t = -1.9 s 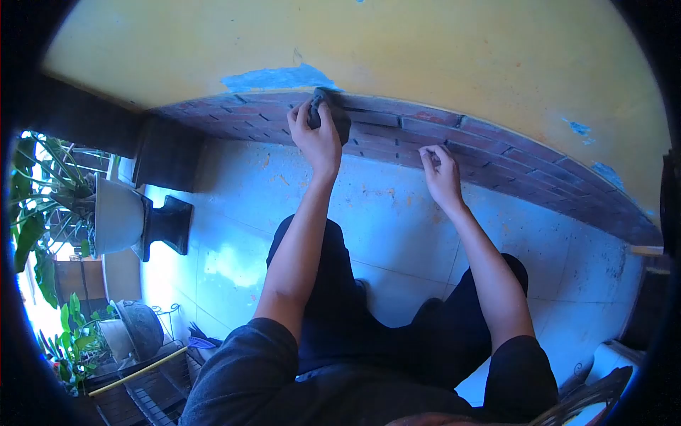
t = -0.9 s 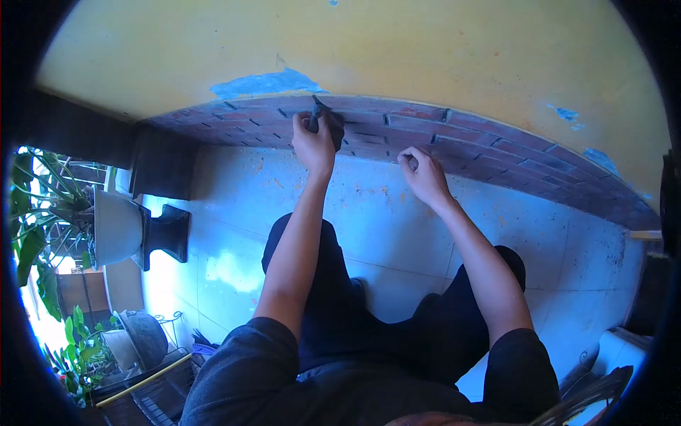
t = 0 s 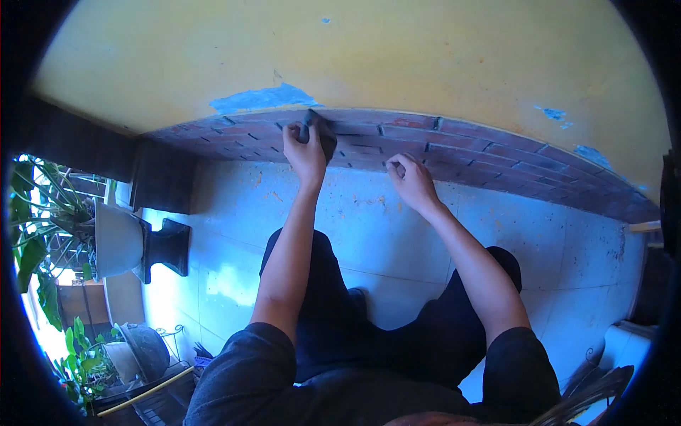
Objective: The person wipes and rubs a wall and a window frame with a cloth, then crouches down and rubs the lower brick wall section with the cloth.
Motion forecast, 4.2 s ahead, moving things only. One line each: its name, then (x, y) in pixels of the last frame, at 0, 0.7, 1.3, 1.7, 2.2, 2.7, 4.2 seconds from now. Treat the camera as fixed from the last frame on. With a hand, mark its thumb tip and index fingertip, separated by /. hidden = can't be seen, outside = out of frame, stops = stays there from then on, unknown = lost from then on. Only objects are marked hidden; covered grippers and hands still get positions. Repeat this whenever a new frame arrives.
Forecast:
gray cloth: (319, 135) (356, 137) (379, 140) (378, 144) (380, 137) (415, 163) (477, 171)
left hand: (312, 122)/(303, 127) (348, 130)/(337, 129) (378, 133)/(365, 135) (377, 141)/(365, 142) (380, 135)/(366, 135) (412, 158)/(404, 152) (456, 187)/(450, 183)
right hand: (390, 166)/(392, 166) (388, 173)/(388, 171) (398, 177)/(400, 174) (391, 178)/(395, 176) (393, 177)/(395, 174) (416, 162)/(420, 161) (482, 162)/(487, 155)

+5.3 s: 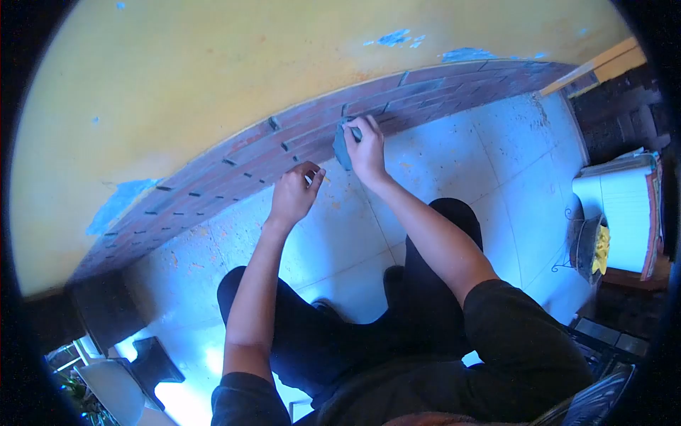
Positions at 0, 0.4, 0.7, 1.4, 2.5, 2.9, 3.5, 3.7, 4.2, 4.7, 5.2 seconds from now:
gray cloth: (346, 142) (343, 142) (315, 155) (299, 164) (392, 92) (363, 101) (308, 122) (295, 125) (268, 144) (269, 146) (281, 150)
left hand: (323, 172)/(316, 173) (318, 171)/(312, 169) (301, 154)/(297, 149) (279, 161)/(286, 159) (283, 141)/(221, 136) (283, 142)/(221, 133) (280, 191)/(284, 153) (279, 195)/(285, 177) (267, 190)/(267, 173) (272, 180)/(266, 170) (280, 168)/(270, 162)
right hand: (348, 127)/(350, 124) (348, 125)/(352, 122) (312, 144)/(316, 138) (305, 167)/(308, 147) (388, 90)/(402, 86) (357, 105)/(371, 91) (308, 132)/(307, 113) (298, 137)/(293, 121) (277, 154)/(263, 141) (276, 155)/(262, 142) (291, 161)/(276, 148)

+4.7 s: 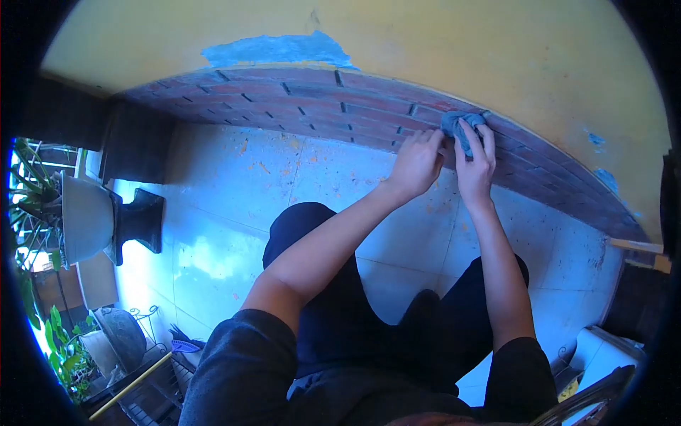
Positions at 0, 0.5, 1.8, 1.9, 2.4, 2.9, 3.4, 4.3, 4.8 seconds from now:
gray cloth: (462, 129) (460, 138) (492, 135) (502, 133) (473, 131) (495, 128) (486, 132) (485, 134) (555, 166)
left hand: (436, 155)/(439, 143) (447, 151)/(442, 139) (445, 136)/(444, 129) (444, 137)/(443, 129) (447, 141)/(446, 129) (446, 144)/(443, 128) (448, 143)/(445, 127) (449, 140)/(447, 128) (451, 134)/(446, 129)
right hand: (459, 140)/(462, 121) (458, 153)/(461, 134) (484, 151)/(496, 130) (495, 144)/(511, 126) (470, 149)/(475, 126) (489, 139)/(499, 120) (479, 144)/(490, 128) (482, 146)/(493, 130) (555, 165)/(563, 167)

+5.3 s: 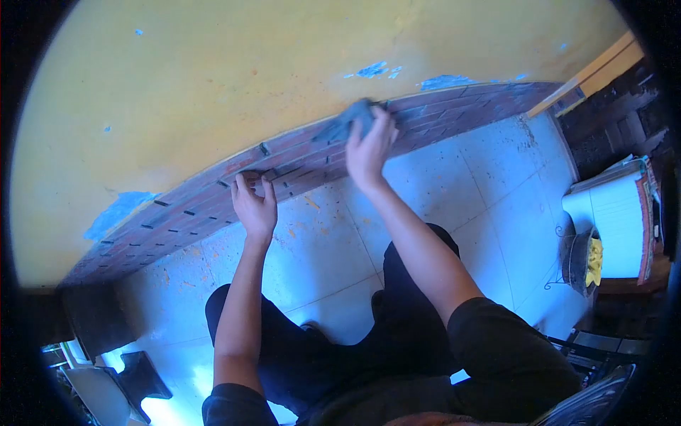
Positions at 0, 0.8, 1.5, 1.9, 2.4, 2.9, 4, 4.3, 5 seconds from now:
gray cloth: (349, 121) (301, 151) (279, 171) (266, 171) (269, 166) (269, 165) (383, 114) (344, 125) (399, 82)
left hand: (263, 177)/(256, 177) (264, 176)/(258, 177) (265, 178)/(258, 175) (259, 184)/(252, 178) (263, 186)/(258, 181) (273, 189)/(269, 186) (260, 173)/(258, 175) (266, 176)/(258, 173) (271, 175)/(259, 174)
right hand: (357, 120)/(370, 108) (305, 151)/(315, 136) (283, 175)/(289, 159) (273, 181)/(279, 163) (282, 174)/(283, 157) (281, 173)/(280, 159) (384, 114)/(399, 106) (340, 133)/(347, 116) (395, 82)/(413, 70)

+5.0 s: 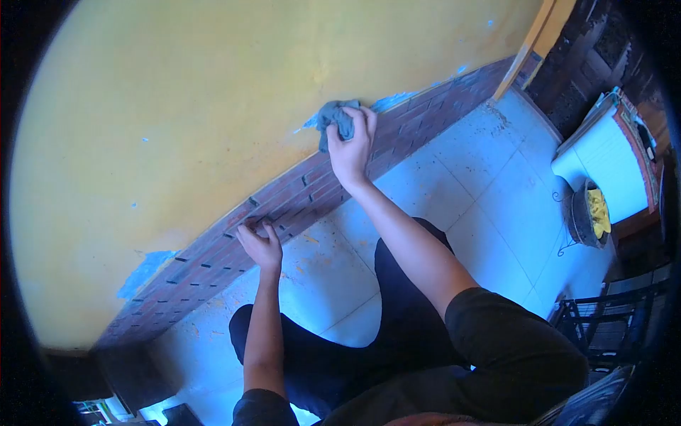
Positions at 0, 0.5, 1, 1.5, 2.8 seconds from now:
gray cloth: (336, 122) (307, 143) (364, 145) (352, 154) (296, 196)
right hand: (333, 124)/(344, 110) (304, 151)/(314, 132) (377, 143)/(376, 143) (355, 153)/(368, 149) (305, 190)/(316, 179)

